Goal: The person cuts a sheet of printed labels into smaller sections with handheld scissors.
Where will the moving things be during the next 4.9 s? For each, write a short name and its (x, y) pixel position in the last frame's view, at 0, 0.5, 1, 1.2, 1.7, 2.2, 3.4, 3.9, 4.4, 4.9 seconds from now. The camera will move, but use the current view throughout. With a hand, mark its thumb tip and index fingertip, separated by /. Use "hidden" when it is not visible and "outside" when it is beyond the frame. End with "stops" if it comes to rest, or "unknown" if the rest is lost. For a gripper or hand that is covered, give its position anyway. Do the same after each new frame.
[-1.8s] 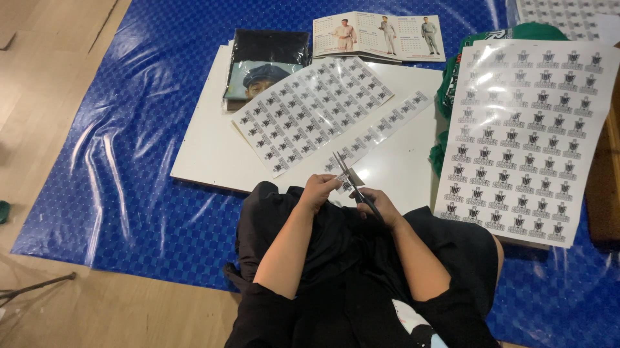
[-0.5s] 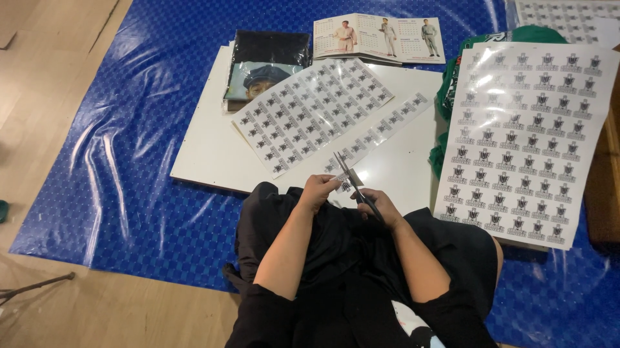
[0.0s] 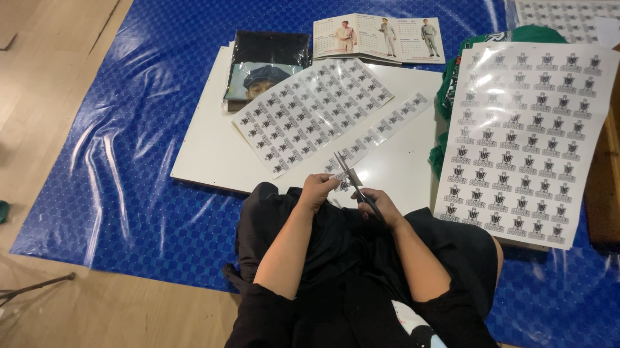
small printed label piece: (344, 183) (343, 182) (341, 182) (341, 182) (337, 180) (338, 176) (333, 176) stops
left hand: (337, 183)/(339, 180) (336, 184)/(338, 180) (336, 182)/(337, 184) (335, 182)/(336, 185) (332, 179)/(332, 183) (334, 169)/(337, 174) (338, 180)/(334, 186) stops

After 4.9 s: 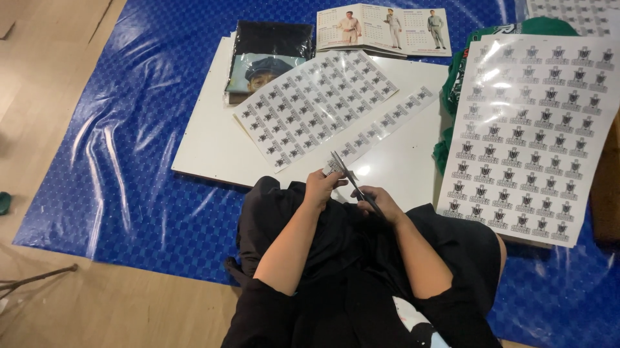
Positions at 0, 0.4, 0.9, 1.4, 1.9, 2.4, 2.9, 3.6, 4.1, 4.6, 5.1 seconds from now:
left hand: (340, 174)/(340, 173) (339, 175)/(339, 174) (339, 176)/(339, 175) (338, 177)/(339, 176) (338, 179)/(340, 177) (340, 180)/(341, 179) (340, 181)/(341, 178) (341, 181)/(343, 181) stops

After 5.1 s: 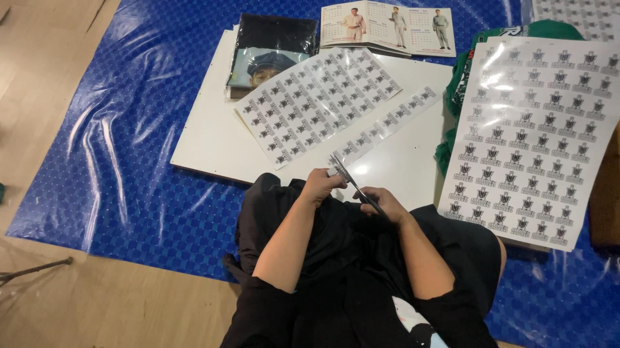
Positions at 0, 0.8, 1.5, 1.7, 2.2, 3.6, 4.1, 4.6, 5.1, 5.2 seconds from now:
small printed label piece: (333, 170) (335, 171) (337, 173) stops

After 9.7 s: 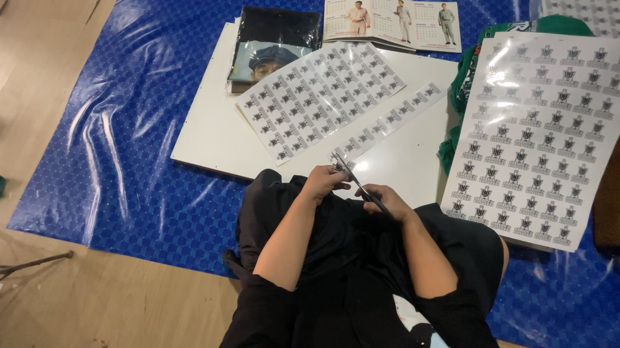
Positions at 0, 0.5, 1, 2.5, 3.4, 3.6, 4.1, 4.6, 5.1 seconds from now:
small printed label piece: (338, 166) (338, 167) (339, 167) (340, 169) (343, 171) (345, 174) (351, 175) stops
left hand: (347, 179)/(347, 177) (345, 179)/(346, 177) (346, 180)/(346, 177) (345, 178)/(344, 179) (351, 182)/(347, 184) (350, 174)/(345, 178) (352, 181)/(346, 185) (356, 184)/(350, 188) (358, 178)/(351, 189)

